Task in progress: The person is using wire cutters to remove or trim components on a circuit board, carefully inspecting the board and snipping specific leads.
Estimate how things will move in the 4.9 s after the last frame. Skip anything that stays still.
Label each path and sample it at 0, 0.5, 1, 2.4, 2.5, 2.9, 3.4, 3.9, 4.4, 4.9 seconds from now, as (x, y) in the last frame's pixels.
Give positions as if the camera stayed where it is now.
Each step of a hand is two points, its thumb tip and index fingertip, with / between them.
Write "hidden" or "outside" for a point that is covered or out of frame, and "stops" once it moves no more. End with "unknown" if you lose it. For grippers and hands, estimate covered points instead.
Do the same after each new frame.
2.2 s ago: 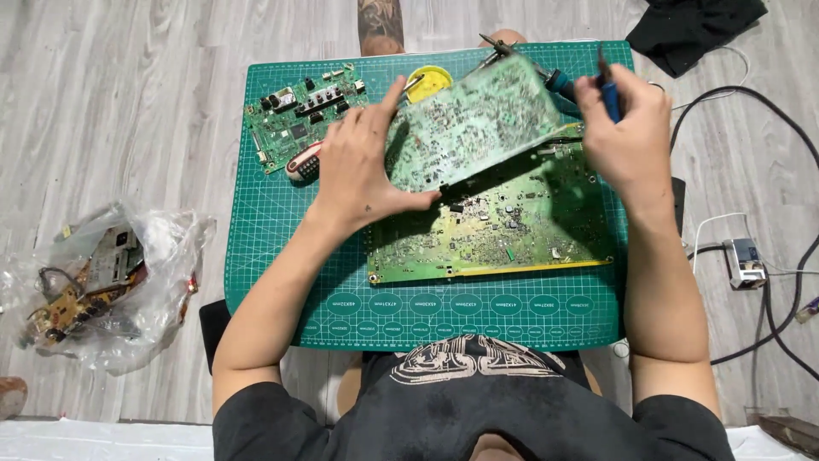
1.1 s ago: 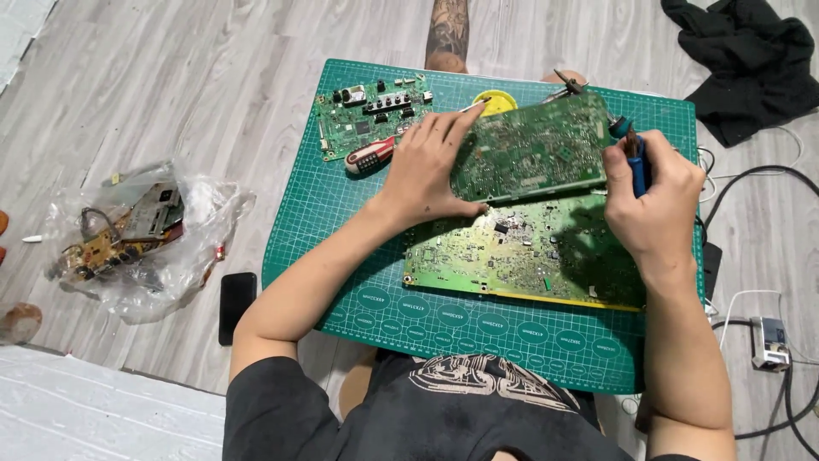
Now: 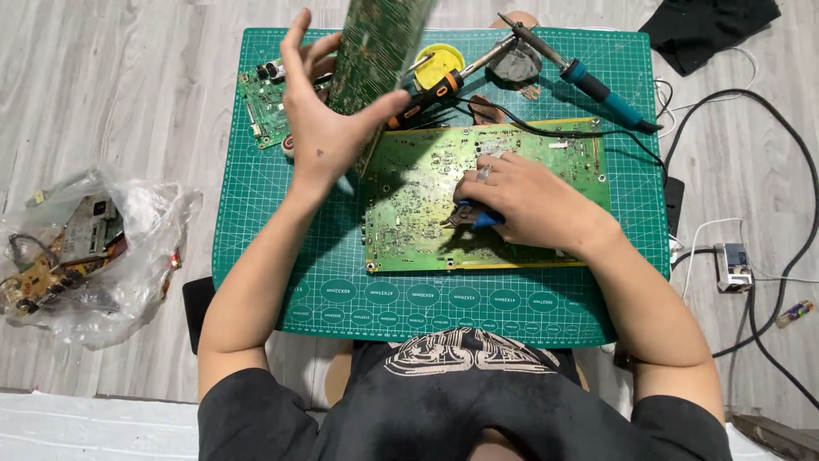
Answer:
long green and orange circuit board: (375, 58) (332, 72) (347, 77) (289, 99) (289, 96) (288, 90) (293, 83) (295, 73) (307, 73) (339, 65)
blue-handled wire cutters: (476, 215) (485, 209) (512, 176) (491, 190) (491, 193) (486, 193) (488, 196) (483, 208) (480, 218) (517, 184)
left hand: (408, 99)/(306, 10) (326, 79)/(295, 15) (341, 119)/(373, 43) (388, 182)/(334, 40) (387, 183)/(337, 41) (383, 188)/(361, 99) (385, 176)/(341, 55) (380, 171)/(355, 49) (361, 164)/(366, 44) (398, 120)/(372, 64)
right hand: (493, 221)/(467, 196) (494, 217)/(474, 186) (486, 181)/(489, 153) (498, 199)/(474, 146) (499, 199)/(472, 145) (495, 202)/(473, 147) (488, 208)/(474, 171) (468, 229)/(455, 209) (472, 234)/(458, 240) (472, 199)/(482, 168)

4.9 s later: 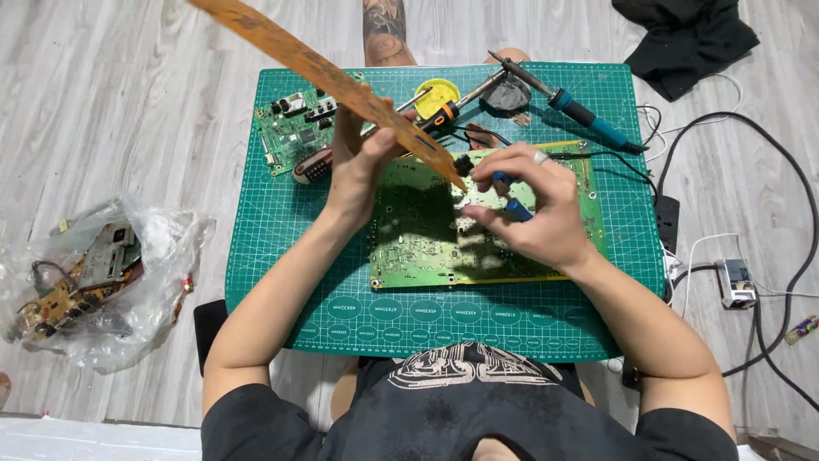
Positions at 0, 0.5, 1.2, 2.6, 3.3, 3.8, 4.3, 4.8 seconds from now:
long green and orange circuit board: (339, 87) (359, 103) (414, 65) (422, 72) (424, 74) (422, 77) (421, 75) (413, 78)
blue-handled wire cutters: (508, 193) (521, 176) (578, 132) (569, 137) (571, 138) (578, 138) (576, 140) (573, 151)
left hand: (394, 136)/(370, 86) (405, 128)/(373, 99) (383, 121)/(364, 93) (384, 123)/(366, 89) (386, 123)/(367, 86) (390, 128)/(375, 91) stops
right hand: (466, 208)/(475, 179) (479, 184)/(485, 158) (534, 145)/(546, 121) (528, 144)/(538, 131) (530, 145)/(546, 129) (531, 143)/(548, 127) (529, 144)/(547, 134) (520, 149)/(537, 142)

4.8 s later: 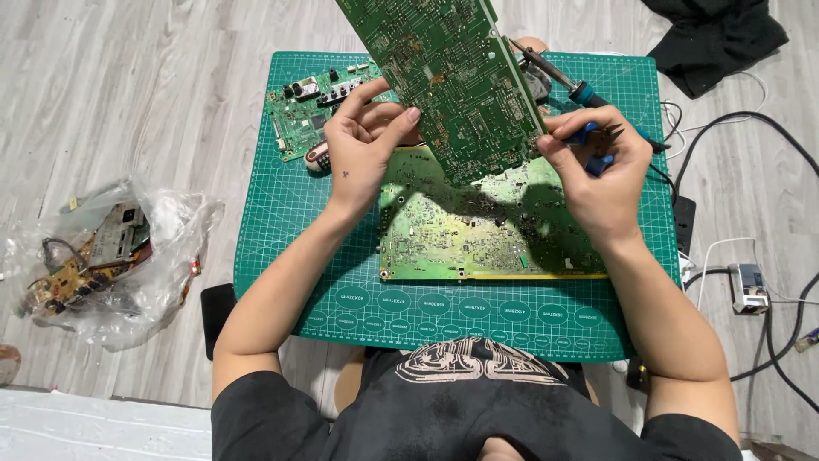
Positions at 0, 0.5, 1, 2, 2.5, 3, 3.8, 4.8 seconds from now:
long green and orange circuit board: (435, 64) (445, 59) (419, 73) (370, 76) (377, 75) stops
blue-handled wire cutters: (598, 146) (600, 135) (566, 151) (522, 185) (504, 192) (500, 194) (501, 187) (519, 188)
left hand: (410, 119)/(391, 84) (402, 106)/(397, 75) (368, 94)/(404, 75) (320, 91)/(419, 53) (319, 85)/(426, 58) (323, 83)/(429, 57) (327, 83)/(442, 61) (317, 82)/(433, 57)
right hand: (542, 142)/(561, 135) (554, 138)/(572, 125) (533, 149)/(548, 141) (511, 188)/(510, 152) (497, 189)/(494, 156) stops

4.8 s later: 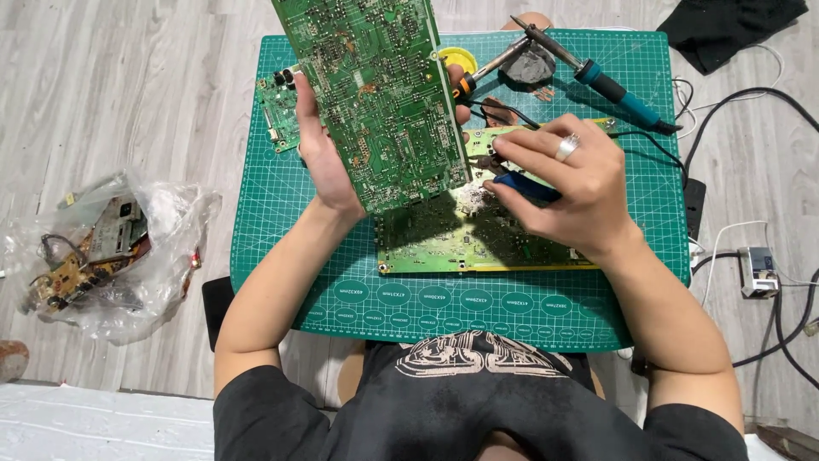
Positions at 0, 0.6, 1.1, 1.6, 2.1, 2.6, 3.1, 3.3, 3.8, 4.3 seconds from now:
blue-handled wire cutters: (514, 179) (496, 184) (507, 181) (497, 178) (496, 170) (494, 167) (495, 172) (501, 173) stops
left hand: (301, 76)/(421, 45) (305, 82)/(422, 51) (302, 82)/(415, 48) (296, 81)/(410, 41) (303, 81)/(413, 47) (304, 85)/(407, 40) (301, 85)/(405, 39) (298, 84)/(406, 38) (302, 82)/(405, 40) (304, 88)/(411, 49)

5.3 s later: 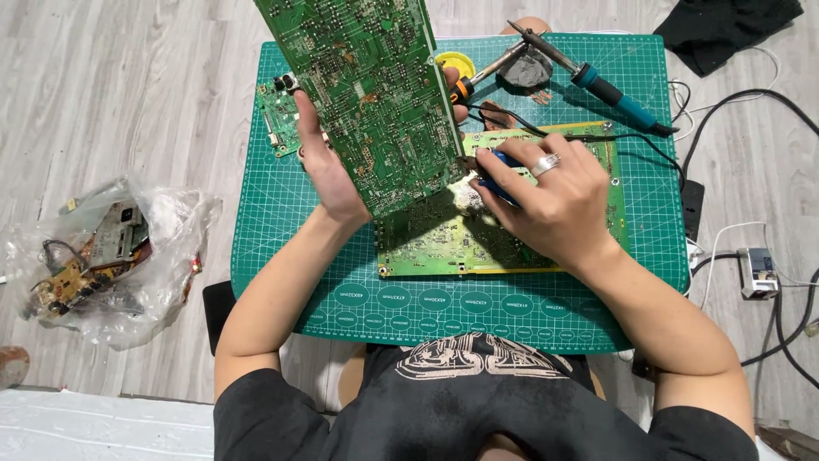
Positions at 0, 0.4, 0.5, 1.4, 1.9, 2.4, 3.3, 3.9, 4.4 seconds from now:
long green and orange circuit board: (361, 77) (361, 77) (359, 77) (355, 79) (356, 78) (358, 76) (350, 78) (330, 72) (320, 70)
left hand: (304, 94)/(414, 56) (303, 92)/(412, 54) (302, 92)/(409, 53) (301, 101)/(408, 52) (302, 99)/(404, 53) (305, 97)/(407, 51) (291, 97)/(397, 44) (269, 90)/(379, 29) (263, 95)/(366, 24)
right hand: (483, 173)/(482, 152) (483, 181)/(484, 152) (484, 177)/(484, 153) (489, 169)/(485, 149) (487, 169)/(483, 149) (490, 173)/(484, 152) (488, 190)/(476, 165) (492, 191)/(474, 168) (475, 187)/(479, 157)

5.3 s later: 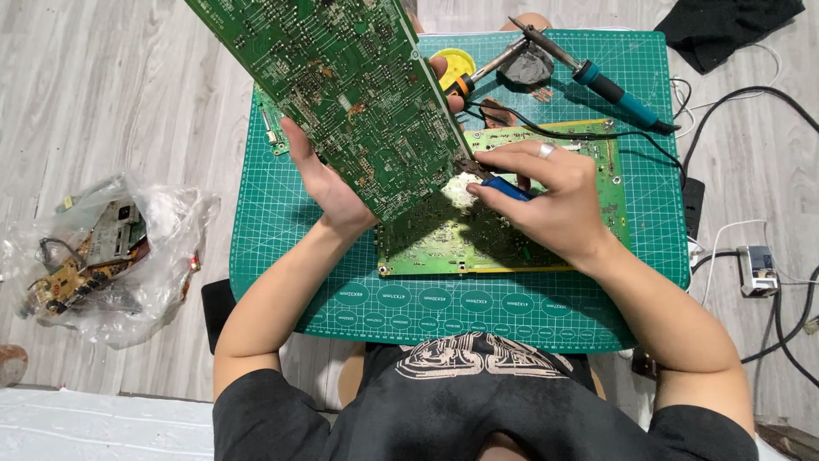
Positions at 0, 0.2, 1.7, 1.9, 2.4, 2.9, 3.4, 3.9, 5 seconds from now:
long green and orange circuit board: (337, 85) (332, 81) (337, 80) (339, 81) (316, 89) (319, 84) (304, 84) (304, 92) (299, 89)
left hand: (284, 115)/(393, 48) (280, 110)/(390, 43) (282, 110)/(394, 47) (287, 110)/(395, 50) (297, 128)/(389, 56) (300, 127)/(388, 52) (292, 136)/(375, 58) (303, 159)/(377, 73) (305, 160)/(375, 71)
right hand: (476, 189)/(479, 157) (479, 191)/(477, 156) (483, 171)/(486, 148) (485, 170)/(483, 148) (485, 171)/(488, 147) (477, 180)/(480, 153) (479, 172)/(487, 146) (474, 168)/(483, 145) (472, 168)/(481, 141)

